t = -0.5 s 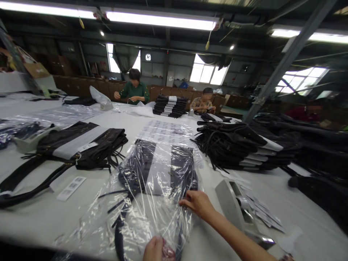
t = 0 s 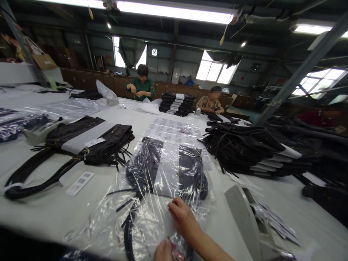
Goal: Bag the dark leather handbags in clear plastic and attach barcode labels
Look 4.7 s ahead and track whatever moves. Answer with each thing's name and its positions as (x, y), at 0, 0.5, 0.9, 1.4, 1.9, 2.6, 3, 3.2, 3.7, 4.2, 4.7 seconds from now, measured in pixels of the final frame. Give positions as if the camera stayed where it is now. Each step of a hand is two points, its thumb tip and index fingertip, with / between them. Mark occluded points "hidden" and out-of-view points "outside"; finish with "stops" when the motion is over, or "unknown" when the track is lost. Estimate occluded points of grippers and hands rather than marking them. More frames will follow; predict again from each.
left hand: (173, 233)/(172, 246) (147, 227)/(146, 204) (117, 219)/(116, 199) (76, 240)/(67, 246) (142, 216)/(132, 225) (170, 202)/(166, 209) (164, 206)/(168, 209) (164, 208)/(168, 208) outside/(163, 229) (162, 240)/(165, 221) (173, 255)/(172, 222)
right hand: (172, 209)/(168, 210) (164, 207)/(162, 203) (164, 206)/(162, 202) (163, 205)/(161, 198) (164, 206)/(161, 199) (173, 205)/(166, 199) (163, 207)/(163, 198) (165, 205)/(163, 201) (170, 202)/(164, 198) (170, 202)/(164, 196) (175, 194)/(170, 192)

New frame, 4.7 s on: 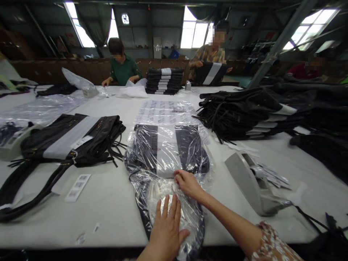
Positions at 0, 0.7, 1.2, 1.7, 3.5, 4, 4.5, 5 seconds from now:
strip of clear tape: hidden hidden hidden hidden (292, 207) (302, 233) (228, 205) (175, 185)
left hand: (187, 228)/(181, 200) (181, 213)/(179, 195) (190, 223)/(183, 197) (189, 225)/(182, 198) unknown
right hand: (179, 175)/(174, 174) (181, 200)/(172, 192) (183, 193)/(173, 183) (177, 194)/(171, 190) (292, 202)/(289, 206) (302, 229)/(299, 235) unknown

